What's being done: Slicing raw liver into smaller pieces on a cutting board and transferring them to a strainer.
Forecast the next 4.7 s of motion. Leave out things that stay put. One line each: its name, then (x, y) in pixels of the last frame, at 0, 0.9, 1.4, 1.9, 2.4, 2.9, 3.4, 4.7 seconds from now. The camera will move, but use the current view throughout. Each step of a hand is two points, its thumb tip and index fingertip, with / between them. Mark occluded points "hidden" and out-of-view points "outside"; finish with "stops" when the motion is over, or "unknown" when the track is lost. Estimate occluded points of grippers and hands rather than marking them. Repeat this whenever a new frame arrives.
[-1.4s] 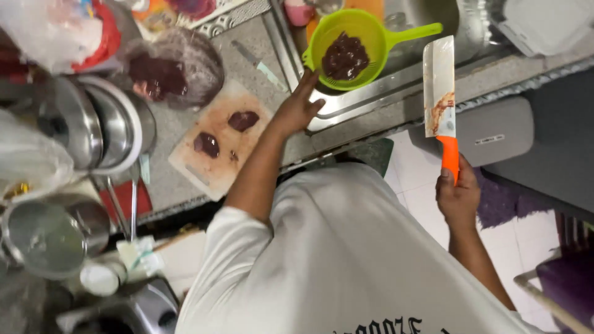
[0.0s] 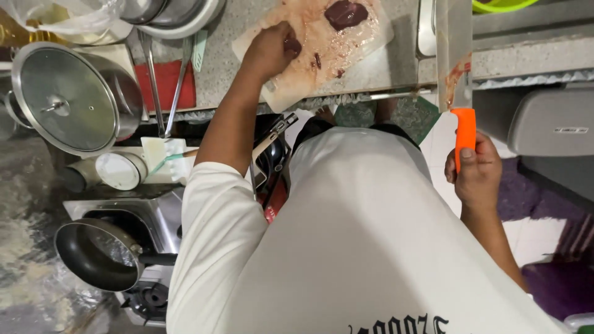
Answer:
orange-handled cleaver: (459, 82) (497, 71) (495, 62) (561, 57) outside (533, 26) (435, 24) (381, 11)
raw liver slice: (291, 45) (296, 44) (296, 44) (314, 29) hidden hidden hidden hidden
left hand: (291, 53)/(291, 41) (287, 48)/(285, 27) (286, 45)/(284, 42) (316, 44)/(321, 31) (443, 9)/outside (345, 27)/(344, 24) (328, 20)/(308, 4) (352, 32)/(323, 26)
right hand: (465, 146)/(459, 135) (505, 135)/(496, 124) (506, 130)/(499, 121) (562, 129)/(547, 119) outside (564, 97)/(565, 93) (472, 79)/(471, 74) (427, 27)/(419, 21)

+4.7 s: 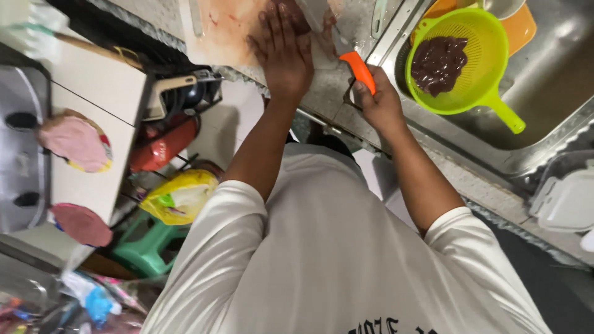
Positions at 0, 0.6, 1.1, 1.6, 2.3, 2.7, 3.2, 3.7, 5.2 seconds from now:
orange-handled cleaver: (334, 39) (364, 22) (354, 16) (352, 23) (351, 36) (339, 21) (352, 34) (340, 24) (331, 12)
left hand: (305, 37)/(283, 10) (297, 29)/(272, 10) (320, 26)/outside (315, 11)/outside (305, 15)/(298, 8) (307, 13)/(296, 5) (308, 12)/(296, 2) (306, 10)/outside (303, 12)/(299, 4)
right hand: (359, 83)/(359, 73) (385, 64)/(382, 64) (379, 48)/(379, 62) (375, 48)/(366, 47) (376, 64)/(379, 66) (358, 45)/(363, 47) (378, 62)/(378, 55) (365, 54)/(365, 47) (345, 40)/(355, 35)

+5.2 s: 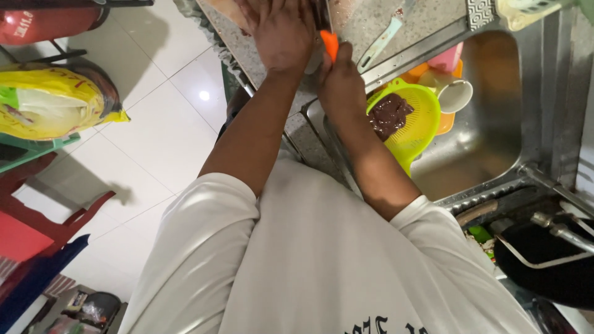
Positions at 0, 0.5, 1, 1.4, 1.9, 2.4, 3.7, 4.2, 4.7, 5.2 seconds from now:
orange-handled cleaver: (326, 23) (326, 30) (342, 120) (370, 142) (369, 165) (382, 201) (352, 156) (297, 74) (281, 29) (281, 21)
raw liver slice: hidden hidden outside outside outside outside (296, 18) outside outside outside
left hand: (300, 3)/outside (303, 9)/(295, 14) outside outside outside outside (305, 3)/(341, 3) outside outside outside
right hand: (325, 60)/(335, 61) (329, 65)/(338, 58) (354, 171)/(365, 163) (360, 195)/(361, 193) (340, 211)/(330, 212) (349, 234)/(333, 235) (353, 206)/(356, 200) (304, 133)/(317, 130) (296, 95)/(315, 86) (296, 84)/(317, 85)

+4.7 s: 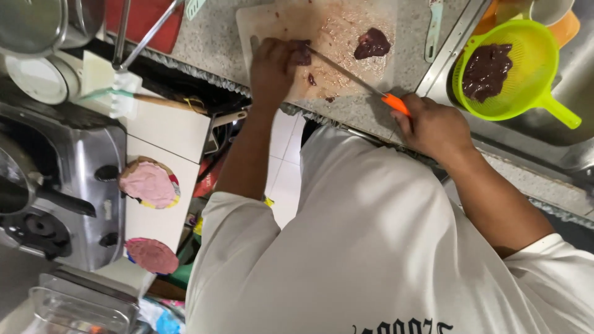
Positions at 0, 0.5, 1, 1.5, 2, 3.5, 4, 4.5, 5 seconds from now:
orange-handled cleaver: (360, 82) (356, 76) (363, 83) (367, 79) (358, 74) (395, 92) (508, 110) (530, 128) outside
raw liver slice: (301, 53) (302, 53) (302, 52) (306, 57) (306, 50) (310, 51) (313, 56) (358, 59) (518, 89)
left hand: (297, 51)/(299, 44) (304, 51)/(305, 39) (302, 56)/(304, 31) (309, 57)/(311, 56) (310, 65)/(307, 56) (312, 60)/(306, 35) (312, 51)/(309, 54) (352, 58)/(357, 51) (510, 85)/(526, 70)
right hand: (397, 114)/(407, 98) (391, 107)/(407, 95) (397, 116)/(416, 107) (403, 115)/(419, 104) (397, 105)/(414, 94) (433, 129)/(449, 127) (511, 165)/(508, 172) (528, 180)/(519, 188) (578, 197)/(563, 206)

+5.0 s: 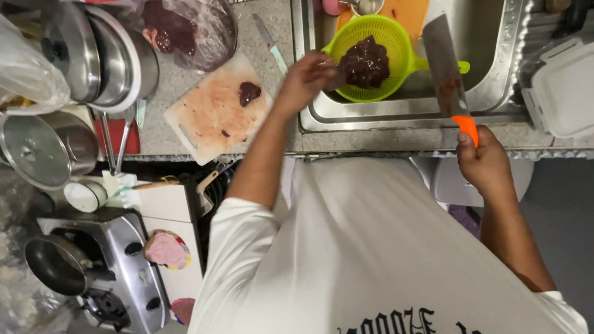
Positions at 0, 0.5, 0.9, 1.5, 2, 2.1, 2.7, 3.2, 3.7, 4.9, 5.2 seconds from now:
orange-handled cleaver: (450, 82) (412, 71) (330, 83) (343, 71) (353, 47) (338, 43) (375, 54) (347, 59) (390, 52) (268, 122) (266, 124)
small knife with pale green handle: (272, 46) (272, 46) (272, 46) (272, 46) (291, 61) (292, 51) (279, 51) (268, 48) (279, 47) hidden hidden
raw liver chunk: (249, 93) (254, 90) (253, 88) (240, 105) stops
left hand: (328, 75)/(330, 61) (259, 90)/(251, 79) (246, 96)/(246, 86) (281, 86)/(266, 77) (286, 72)/(281, 65) (289, 73)/(287, 70) (279, 69)/(269, 73) (272, 63)/(263, 64) (295, 60)/(268, 51) (249, 119)/(243, 94) (240, 115)/(235, 93)
right hand: (462, 134)/(466, 147) (432, 115)/(432, 113) (362, 115)/(358, 112) (368, 102)/(363, 107) (370, 83)/(371, 80) (358, 71)/(366, 77) (392, 82)/(397, 83) (375, 88)/(369, 73) (397, 100)/(397, 84) (281, 155)/(280, 159) (275, 152)/(271, 153)

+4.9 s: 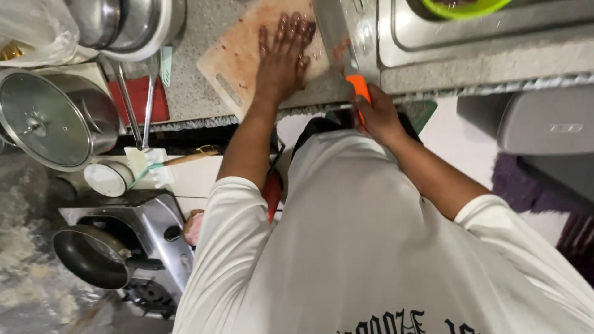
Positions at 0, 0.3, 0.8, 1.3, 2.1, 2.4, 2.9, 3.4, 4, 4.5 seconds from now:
orange-handled cleaver: (342, 51) (335, 57) (333, 66) (335, 68) (336, 61) (335, 57) (333, 68) (332, 76) (325, 60) (325, 68)
left hand: (309, 55)/(302, 18) (297, 51)/(289, 19) (310, 61)/(310, 32) (306, 62)/(311, 38) (301, 61)/(307, 38) (300, 59)/(304, 37) (298, 54)/(302, 43) (297, 53)/(301, 46) (298, 56)/(301, 43) (298, 56)/(305, 39)
right hand: (359, 97)/(358, 103) (347, 95)/(342, 97) (339, 99)/(336, 100) (344, 100)/(346, 113) (349, 98)/(352, 107) (345, 89)/(349, 99) (347, 104)/(353, 112) (346, 113)/(351, 119) (333, 88)/(337, 96) (335, 103)/(344, 108)

